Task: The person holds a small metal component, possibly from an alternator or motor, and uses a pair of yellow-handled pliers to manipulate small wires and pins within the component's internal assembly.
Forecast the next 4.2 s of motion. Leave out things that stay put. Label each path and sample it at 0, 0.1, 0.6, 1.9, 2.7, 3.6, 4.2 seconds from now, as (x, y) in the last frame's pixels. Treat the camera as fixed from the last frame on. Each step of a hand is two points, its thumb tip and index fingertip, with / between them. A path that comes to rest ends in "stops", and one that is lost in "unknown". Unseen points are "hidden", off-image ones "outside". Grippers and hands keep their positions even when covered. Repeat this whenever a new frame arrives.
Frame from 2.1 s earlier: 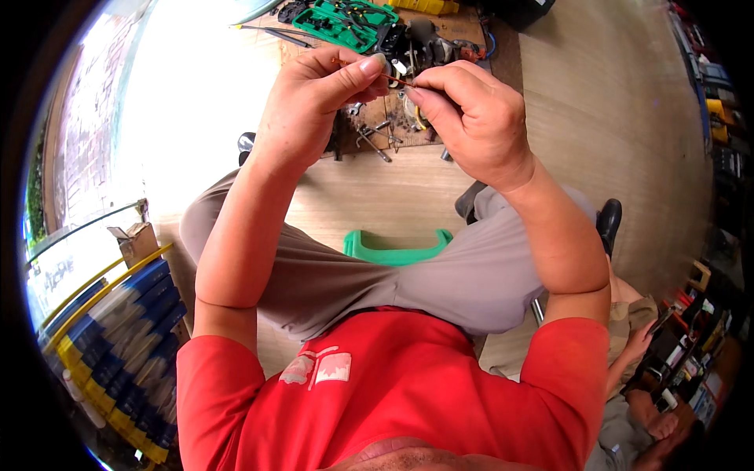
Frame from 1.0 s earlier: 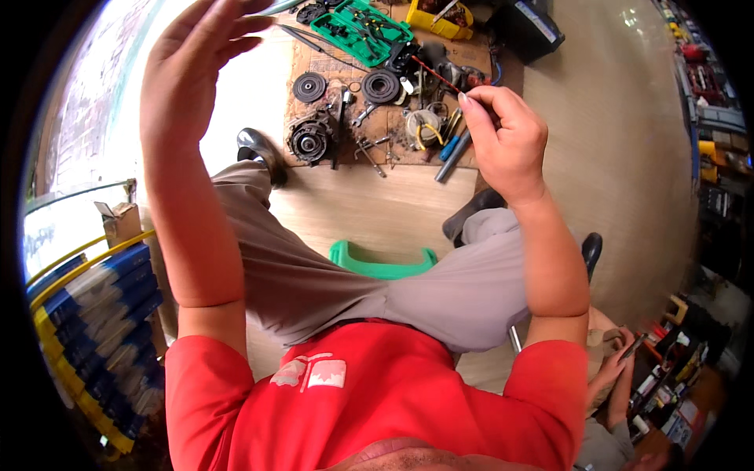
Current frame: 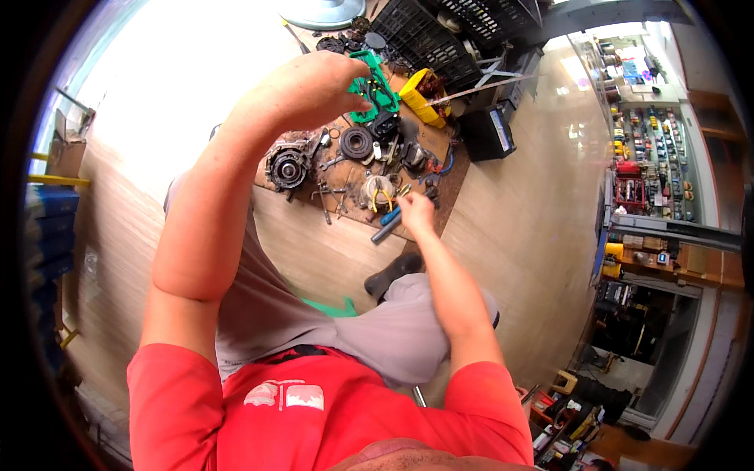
small metal component: hidden hidden hidden hidden (378, 139) (430, 154) (421, 155)
left hand: (361, 104)/(362, 75) (364, 105)/(364, 78) (360, 177)/(378, 134) (347, 84)/(333, 66) (370, 68)/(359, 60) (425, 160)/(433, 147) (418, 163)/(419, 147)
right hand: (401, 197)/(407, 200) (396, 200)/(401, 205) (432, 111)/(431, 114) (313, 178)/(318, 173) (376, 148)/(379, 136) (438, 154)/(429, 158) (424, 158)/(419, 150)

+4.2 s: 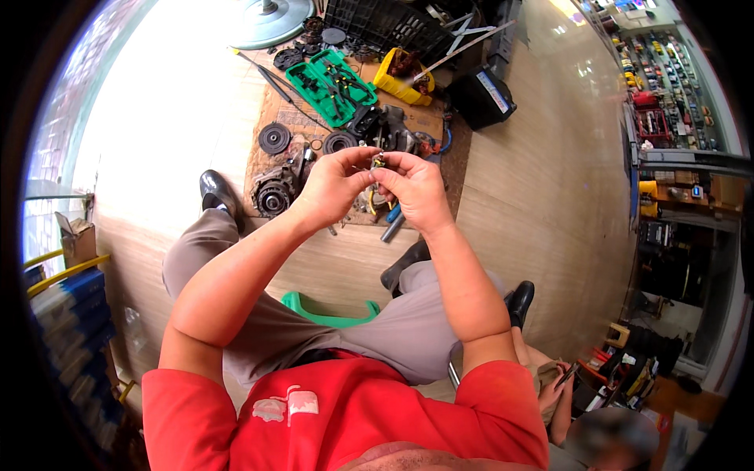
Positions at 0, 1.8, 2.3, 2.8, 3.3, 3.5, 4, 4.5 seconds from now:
yellow-handled pliers: (376, 199) hidden hidden (408, 160) (382, 184) (380, 189) stops
small metal component: (377, 164) (367, 150) (348, 142) (362, 146) (365, 144) (363, 147) stops
left hand: (376, 175)/(377, 153) (368, 160)/(371, 142) (350, 148)/(352, 134) (362, 153)/(365, 139) (367, 152)/(367, 138) (368, 157)/(367, 141) (364, 163)/(366, 144) (361, 163)/(363, 146)
right hand: (378, 169)/(374, 159) (360, 201)/(382, 180) (371, 203)/(382, 190) (404, 146)/(400, 146) (400, 176)/(373, 181) (397, 179)/(371, 188) (402, 175)/(363, 190) (403, 173)/(362, 191)

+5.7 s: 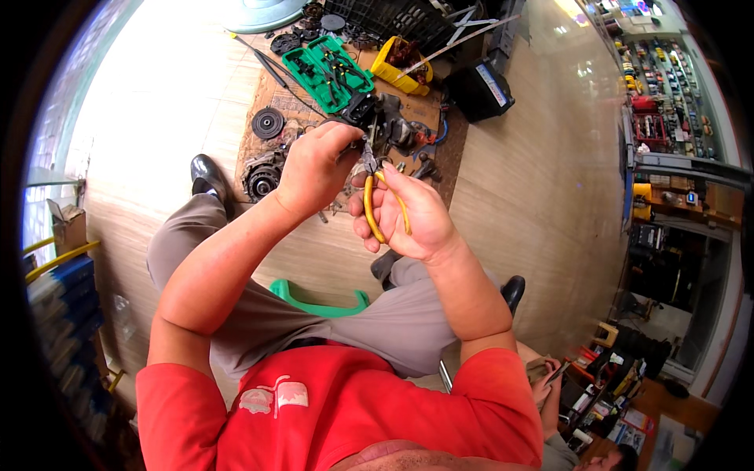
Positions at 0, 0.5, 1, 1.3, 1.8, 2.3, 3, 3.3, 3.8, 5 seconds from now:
yellow-handled pliers: (375, 180) (376, 170) (377, 172) (372, 175) (390, 169) (399, 173) (398, 172) (399, 171) (398, 170) (388, 179)
left hand: (352, 151)/(358, 136) (360, 150)/(353, 136) (354, 139)/(351, 126) (354, 144)/(353, 128) (355, 143)/(357, 126) (359, 148)/(365, 132) (360, 150)/(366, 134) (361, 150)/(366, 134) (358, 147)/(362, 132) (353, 132)/(346, 125)
right hand: (393, 163)/(356, 180) (387, 160)/(367, 170) (385, 167)/(371, 171) (375, 178)/(359, 175) (380, 181)/(374, 163) (391, 186)/(402, 151) (391, 184)/(398, 152) (392, 182)/(398, 152) (392, 179)/(398, 152) (383, 189)/(387, 159)

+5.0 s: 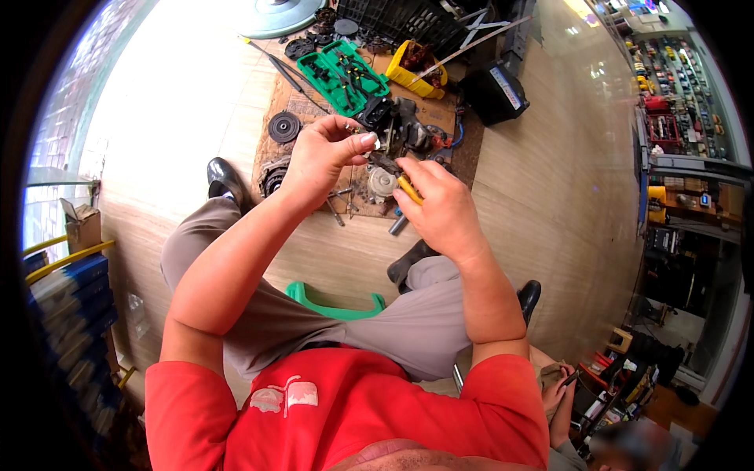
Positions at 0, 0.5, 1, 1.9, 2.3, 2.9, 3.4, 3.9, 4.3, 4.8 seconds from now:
yellow-handled pliers: (404, 183) (422, 181) (437, 164) (398, 174) (392, 191) stops
small metal component: (366, 140) (365, 146) (377, 153) (326, 90) (320, 95) (343, 108) (396, 138) (401, 166) (399, 163) (394, 163)
thin copper-colored wire: hidden hidden hidden hidden hidden hidden (420, 167) (400, 171) (398, 168) (404, 161)
left hand: (369, 136)/(362, 128) (373, 162)/(360, 144) (370, 167)/(373, 148) (333, 88)/(334, 100) (330, 91)/(332, 105) (357, 112)/(356, 113) (402, 149)/(399, 134) (396, 186)/(406, 153) (396, 186)/(405, 153) (396, 172)/(398, 158)
right hand: (399, 193)/(403, 162) (417, 190)/(423, 159) (434, 177)/(440, 150) (395, 182)/(404, 177) (387, 198)/(399, 187) (379, 182)/(393, 170) (425, 174)/(417, 169) (401, 181)/(396, 169) (402, 178)/(398, 169) (410, 163)/(411, 156)

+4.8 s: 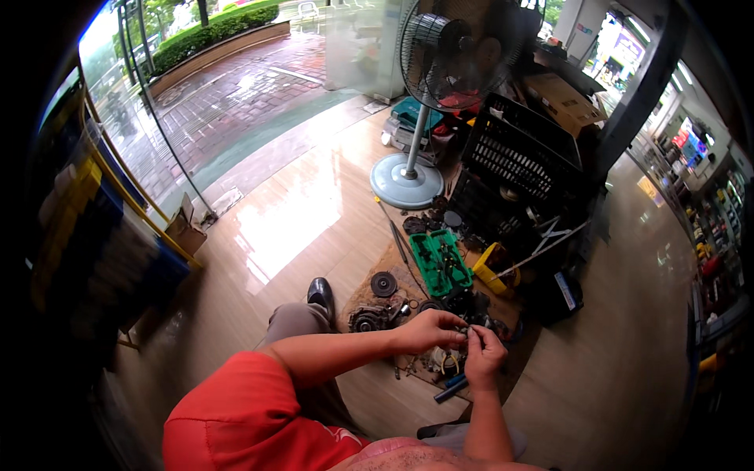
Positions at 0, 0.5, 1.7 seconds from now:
right hand: (473, 332)/(475, 327) (474, 329)/(475, 324) (491, 330)/(487, 330)

